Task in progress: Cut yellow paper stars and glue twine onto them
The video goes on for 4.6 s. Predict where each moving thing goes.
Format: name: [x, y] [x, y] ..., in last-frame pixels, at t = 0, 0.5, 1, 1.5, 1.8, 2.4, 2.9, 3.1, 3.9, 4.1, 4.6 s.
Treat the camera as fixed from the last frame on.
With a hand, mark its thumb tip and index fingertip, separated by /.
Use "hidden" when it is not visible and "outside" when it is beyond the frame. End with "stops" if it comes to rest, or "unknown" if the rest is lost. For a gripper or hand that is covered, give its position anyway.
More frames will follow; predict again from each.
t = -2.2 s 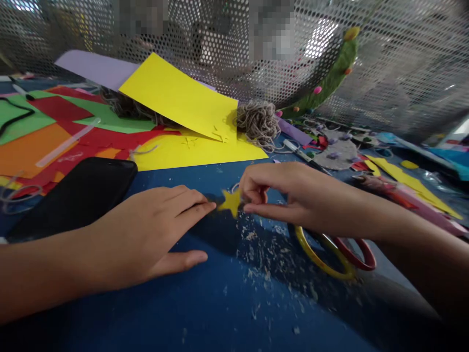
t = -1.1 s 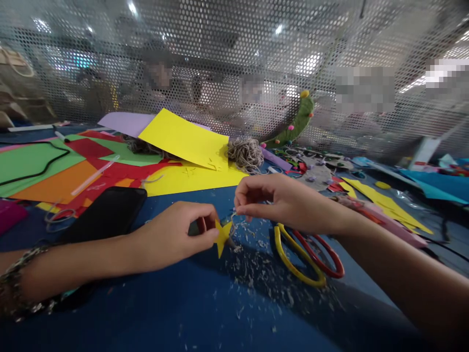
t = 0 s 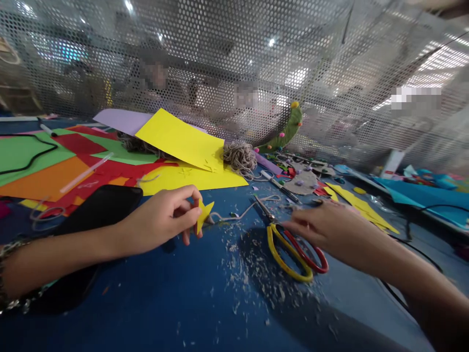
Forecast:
yellow paper star: [203, 214] [198, 192] [196, 181] [191, 171] [197, 176] [199, 192] [201, 196] [204, 198] stops
scissors with red and yellow handles: [278, 232] [294, 229] [272, 214] [254, 218] [249, 217] [249, 225] [252, 221] [252, 221] [252, 220] [252, 220] [261, 196]
length of grey twine: [242, 214] [242, 205] [232, 198] [239, 183] [242, 189] [240, 195] [235, 196] [236, 199] [238, 198] [239, 195] [243, 214]
left hand: [205, 208]/[199, 213] [199, 191]/[195, 195] [195, 177]/[191, 187] [189, 162]/[188, 177] [195, 171]/[194, 188] [199, 182]/[198, 198] [203, 186]/[197, 216] [205, 191]/[201, 216] [204, 194]/[202, 215] [204, 193]/[200, 216] [203, 194]/[197, 212]
right hand: [279, 224]/[298, 236] [307, 238]/[309, 237] [270, 219]/[261, 231] [253, 234]/[251, 238] [248, 232]/[245, 237] [242, 245]/[244, 234] [237, 235]/[250, 216] [237, 236]/[251, 217] [236, 238]/[258, 221] [236, 237]/[258, 221] [246, 204]/[265, 212]

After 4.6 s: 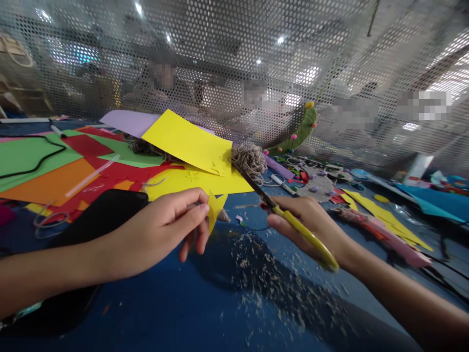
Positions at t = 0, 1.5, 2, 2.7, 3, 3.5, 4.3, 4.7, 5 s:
yellow paper star: [215, 207] [221, 228] [222, 233] [223, 237] [222, 235] [219, 230] [214, 262] [213, 270] [212, 274]
scissors with red and yellow handles: [278, 210] [265, 220] stops
left hand: [212, 207]/[206, 228] [223, 237]/[212, 254] [221, 243]/[210, 263] [222, 246]/[212, 263] [221, 242]/[210, 261] [219, 240]/[209, 256] [211, 275]/[187, 262] [208, 296]/[222, 245] [204, 285]/[229, 257]
right hand: [261, 218]/[281, 227] [232, 236]/[239, 258] [229, 240]/[235, 253] [239, 251]/[227, 241] [239, 217]/[234, 227] [247, 200]/[246, 214] [268, 231]/[266, 247] [267, 234]/[268, 245] [271, 236]/[273, 243]

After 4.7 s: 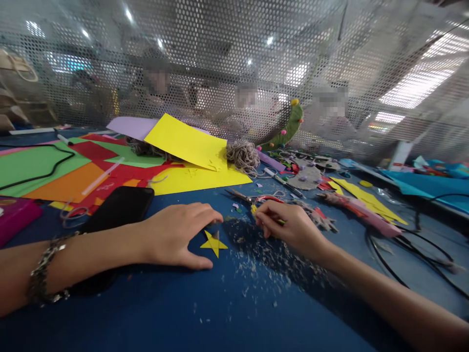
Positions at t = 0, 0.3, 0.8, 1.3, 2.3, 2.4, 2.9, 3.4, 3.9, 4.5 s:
yellow paper star: [214, 243] [213, 247] [212, 246] [210, 243] [222, 239] [223, 240] [215, 234] [215, 237] [221, 238] [221, 239]
pink hot glue gun: [363, 212] [363, 212] [363, 212] [363, 212] [363, 212] [366, 211] [327, 187] [286, 162] [264, 184] [250, 197]
left hand: [211, 262]/[221, 225] [208, 255]/[227, 233] [209, 249]/[216, 238] [211, 246]/[211, 232] [217, 242]/[229, 224] [221, 239]/[230, 223] [206, 239]/[216, 229] [205, 237]/[211, 231] [211, 241]/[216, 246] [194, 250]/[216, 239]
right hand: [258, 213]/[260, 223] [261, 215]/[264, 221] [265, 212]/[266, 218] [271, 209]/[268, 216] [371, 216]/[415, 243] [368, 215]/[405, 239] unknown

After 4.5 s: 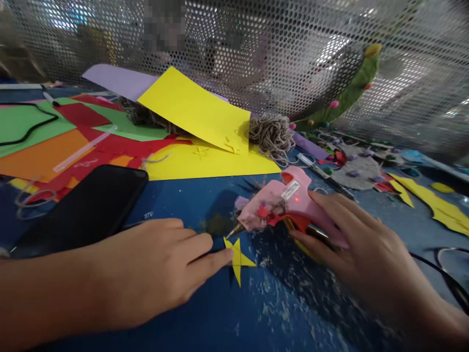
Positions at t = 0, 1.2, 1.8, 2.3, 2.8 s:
pink hot glue gun: [289, 200] [268, 203] [267, 203] [270, 203] [279, 204]
left hand: [196, 271]/[230, 257] [193, 280]/[232, 259] [192, 277]/[232, 260] [189, 278]/[229, 261] [190, 274]/[230, 260]
right hand: [295, 229]/[300, 198] [299, 226]/[303, 199] [298, 224]/[303, 198] [301, 224]/[305, 197] [306, 223]/[312, 195]

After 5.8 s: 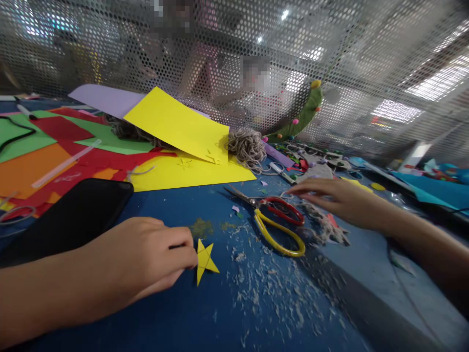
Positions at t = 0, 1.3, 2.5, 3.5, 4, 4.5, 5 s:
yellow paper star: [204, 259] [204, 261] [203, 264] [204, 259] [210, 265] [212, 265] [216, 266]
length of grey twine: [286, 194] [269, 175] [242, 184] [228, 209] [227, 227] [229, 245] [226, 245]
left hand: [178, 260]/[190, 271] [193, 248]/[184, 242] [204, 175]/[197, 196] [196, 271]/[184, 256] [194, 256]/[195, 261] [190, 288]/[208, 294] [189, 286]/[215, 276]
right hand: [306, 195]/[297, 195] [271, 165]/[271, 169] unknown

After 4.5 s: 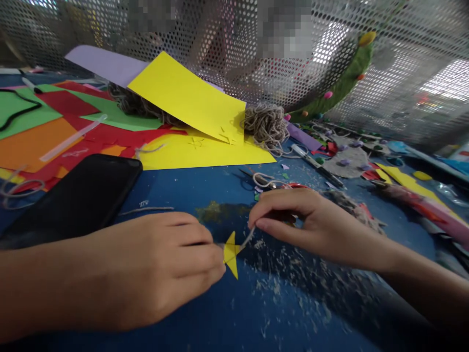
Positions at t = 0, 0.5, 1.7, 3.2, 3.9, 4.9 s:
left hand: [207, 278]/[226, 283] [206, 274]/[234, 265] [218, 288]/[240, 257] [221, 319]/[233, 256] [219, 316]/[234, 256] [217, 287]/[231, 256]
right hand: [255, 224]/[250, 231] [250, 224]/[248, 233] [247, 229]/[247, 238] [249, 231]/[253, 240] [250, 229]/[250, 237] [246, 228]/[251, 236]

